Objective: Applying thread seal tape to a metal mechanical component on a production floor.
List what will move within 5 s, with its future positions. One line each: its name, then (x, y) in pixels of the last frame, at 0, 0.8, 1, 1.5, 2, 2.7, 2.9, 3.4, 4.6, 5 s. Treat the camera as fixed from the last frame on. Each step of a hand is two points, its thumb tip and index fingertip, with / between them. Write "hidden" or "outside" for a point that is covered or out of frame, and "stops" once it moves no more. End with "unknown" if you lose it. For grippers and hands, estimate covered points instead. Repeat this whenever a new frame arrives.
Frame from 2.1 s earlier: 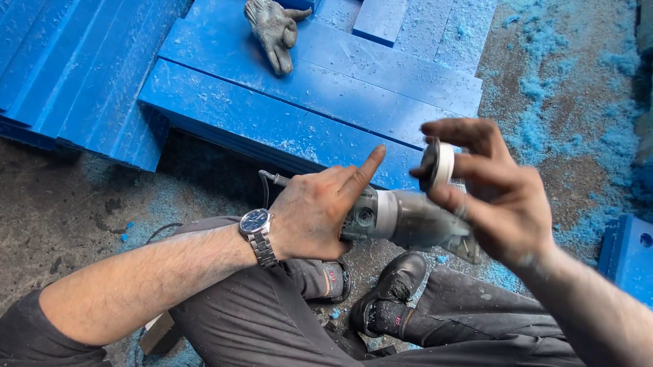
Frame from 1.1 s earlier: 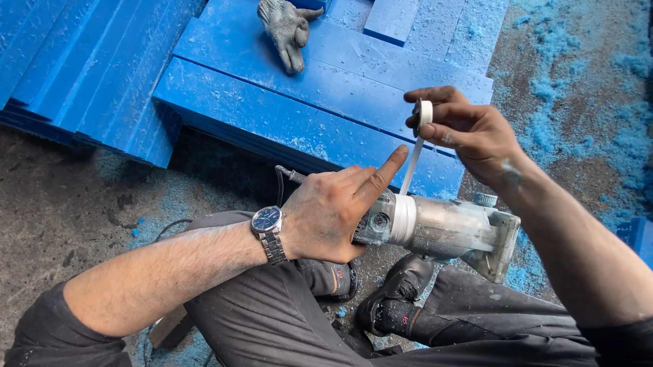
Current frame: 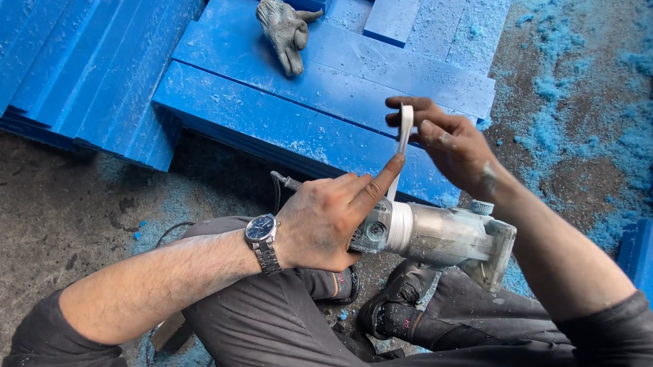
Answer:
handheld trim router: (426, 231) (418, 194) (423, 217) (415, 190) (424, 201) (409, 168) (412, 184) (422, 216) (419, 214) (417, 193)
spool of white thread seal tape: (406, 120) (366, 228) (377, 162) (422, 234) (386, 157) (384, 246) (379, 217) (418, 107) (426, 115) (367, 258)
left hand: (353, 244)/(394, 154) (355, 220)/(372, 113) (351, 237)/(386, 138) (345, 217)/(376, 118) (357, 225)/(382, 122) (346, 198)/(361, 94) (349, 209)/(368, 105) (353, 232)/(387, 137) (349, 230)/(385, 136) (356, 221)/(377, 115)
right hand: (438, 123)/(399, 123) (372, 247)/(370, 226) (397, 171)/(378, 162) (396, 262)/(407, 226) (398, 195)/(384, 180) (386, 274)/(390, 250) (385, 228)/(385, 212) (425, 137)/(409, 121) (416, 166)/(411, 142) (374, 282)/(374, 257)

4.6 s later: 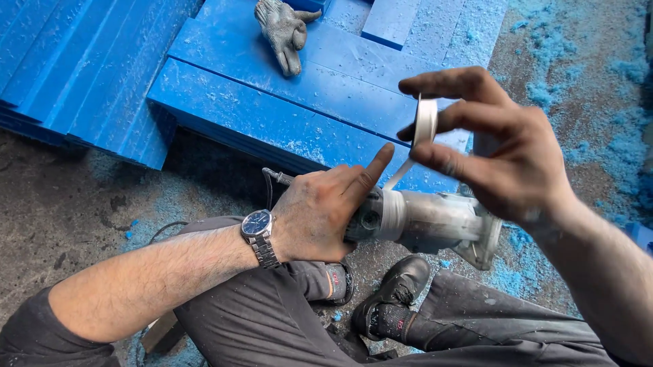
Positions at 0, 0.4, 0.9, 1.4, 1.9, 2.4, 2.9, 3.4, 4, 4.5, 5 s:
handheld trim router: (418, 218) (417, 197) (421, 216) (408, 188) (429, 223) (407, 193) (426, 218) (390, 204) (432, 222) (408, 186) (425, 204)
spool of white thread seal tape: (424, 121) (367, 263) (410, 97) (391, 279) (407, 121) (409, 279) (390, 143) (423, 178) (397, 150) (385, 205) (374, 228)
left hand: (349, 234)/(385, 142) (357, 226)/(377, 122) (351, 236)/(387, 142) (346, 218)/(363, 111) (363, 244)/(393, 144) (345, 223)/(368, 120) (357, 239)/(389, 139) (348, 226)/(373, 124) (366, 241)/(396, 141) (351, 221)/(374, 118) (357, 226)/(382, 125)
right hand: (416, 171)/(410, 148) (374, 287)/(374, 262) (437, 110)/(409, 97) (385, 310)/(391, 281) (447, 113)/(396, 112) (399, 321)/(402, 286) (414, 152)/(384, 151) (408, 226)/(403, 188) (415, 177)/(386, 156) (381, 243)/(387, 213) (390, 204)/(382, 191)

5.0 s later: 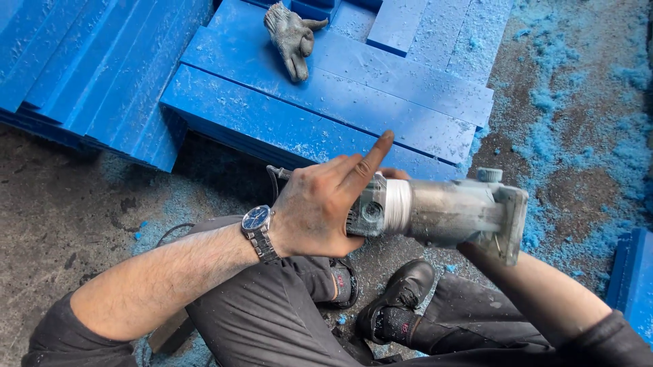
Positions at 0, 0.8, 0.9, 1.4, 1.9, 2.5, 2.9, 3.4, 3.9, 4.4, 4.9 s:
handheld trim router: (426, 209) (402, 175) (406, 177) (423, 221) (416, 190) (432, 222) (421, 196) (428, 216) (394, 213) (413, 180) (412, 176)
spool of white thread seal tape: (376, 233) (364, 258) (372, 218) (452, 69) (384, 240) (432, 108) (401, 259) (404, 222) (408, 175) (379, 243) (403, 177)
left hand: (359, 231)/(383, 130) (351, 207)/(356, 102) (353, 207)/(357, 102) (354, 235)/(391, 149) (355, 217)/(375, 116) (364, 243)/(397, 146) (358, 223)/(379, 123) (357, 237)/(395, 142) (352, 227)/(387, 131) (356, 205)/(374, 108) (354, 200)/(372, 106)
right hand: (392, 209)/(384, 197) (367, 280)/(366, 257) (372, 235)/(374, 221) (449, 95)/(432, 78) (391, 260)/(388, 243) (443, 132)/(420, 119) (395, 284)/(391, 256) (396, 229)/(377, 187) (417, 221)/(405, 191) (386, 265)/(386, 243) (392, 216)/(385, 190)

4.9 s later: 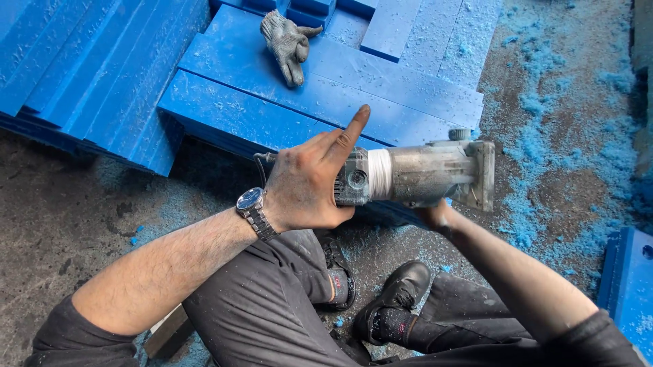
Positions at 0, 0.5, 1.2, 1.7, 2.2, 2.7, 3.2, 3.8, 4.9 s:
handheld trim router: (406, 174) (416, 205) (413, 184) (420, 214) (405, 188) (420, 210) (410, 216) (405, 201) (411, 220)
spool of white thread seal tape: (397, 179) (433, 71) (419, 84) (412, 91) (378, 270) (385, 139) (463, 60) (431, 132) (431, 132)
left hand: (349, 200)/(363, 105) (351, 226)/(382, 134) (365, 214)/(371, 113) (358, 229)/(388, 142) (346, 216)/(365, 120) (357, 234)/(384, 139) (347, 233)/(378, 147) (352, 230)/(367, 132) (347, 243)/(377, 147)
right hand: (390, 216)/(383, 189) (421, 115)/(409, 97) (393, 226)/(385, 211) (421, 118)/(403, 87) (375, 298)/(370, 272) (402, 172)/(382, 146) (470, 99)/(449, 68) (451, 233)/(446, 236) (393, 148)/(396, 167)

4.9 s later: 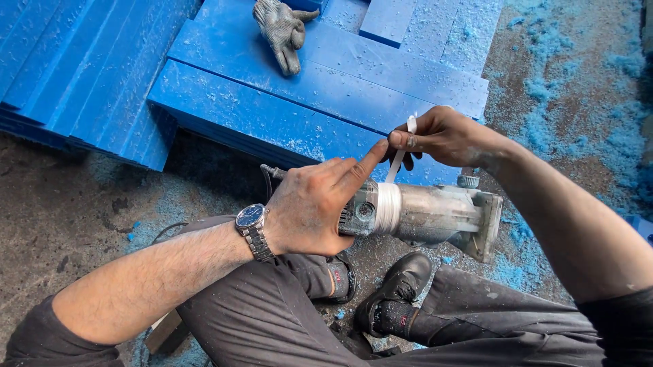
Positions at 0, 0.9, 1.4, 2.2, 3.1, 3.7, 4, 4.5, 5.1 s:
handheld trim router: (413, 212) (407, 184) (410, 194) (411, 204) (416, 219) (409, 227) (390, 212) (374, 213) (380, 213)
left hand: (347, 235)/(380, 137) (349, 214)/(362, 109) (349, 223)/(367, 116) (348, 232)/(374, 132) (349, 242)/(384, 142) (345, 244)/(385, 154) (341, 235)/(377, 143) (334, 231)/(376, 155) (337, 233)/(378, 155)
right hand: (393, 138)/(396, 158) (383, 258)/(385, 232) (401, 216)/(388, 196) (460, 168)/(449, 167) (411, 188)/(392, 192) (392, 201)/(385, 199) (387, 251)/(372, 181) (374, 243)/(380, 202) (371, 245)/(363, 197)

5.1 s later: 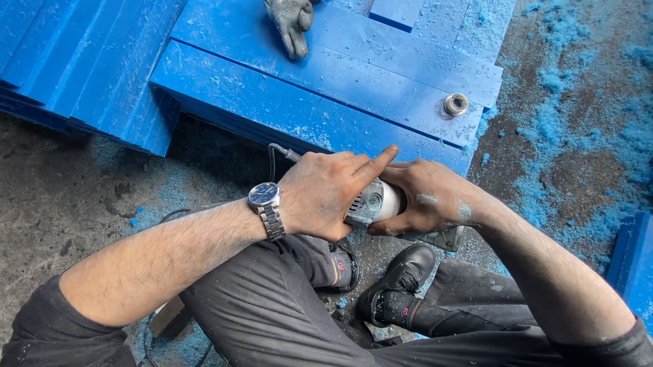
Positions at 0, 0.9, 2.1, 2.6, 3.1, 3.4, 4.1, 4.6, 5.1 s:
handheld trim router: (390, 203) (392, 182) (427, 109) (426, 123) (424, 129) (424, 148) (394, 246) (383, 209) (366, 189)
left hand: (343, 220)/(393, 142) (345, 208)/(364, 134) (374, 171)/(381, 140) (359, 169)/(378, 159) (351, 163)/(383, 164) (339, 179)/(379, 170) (342, 263)/(363, 211) (363, 238)/(351, 181) (363, 209)/(349, 171)
right hand: (378, 234)/(372, 185) (397, 222)/(388, 155) (421, 160)/(412, 169) (414, 170)/(407, 157) (416, 164)/(412, 153) (418, 174)/(417, 167) (409, 182)/(409, 186) (384, 244)/(381, 187) (374, 205)/(384, 167)

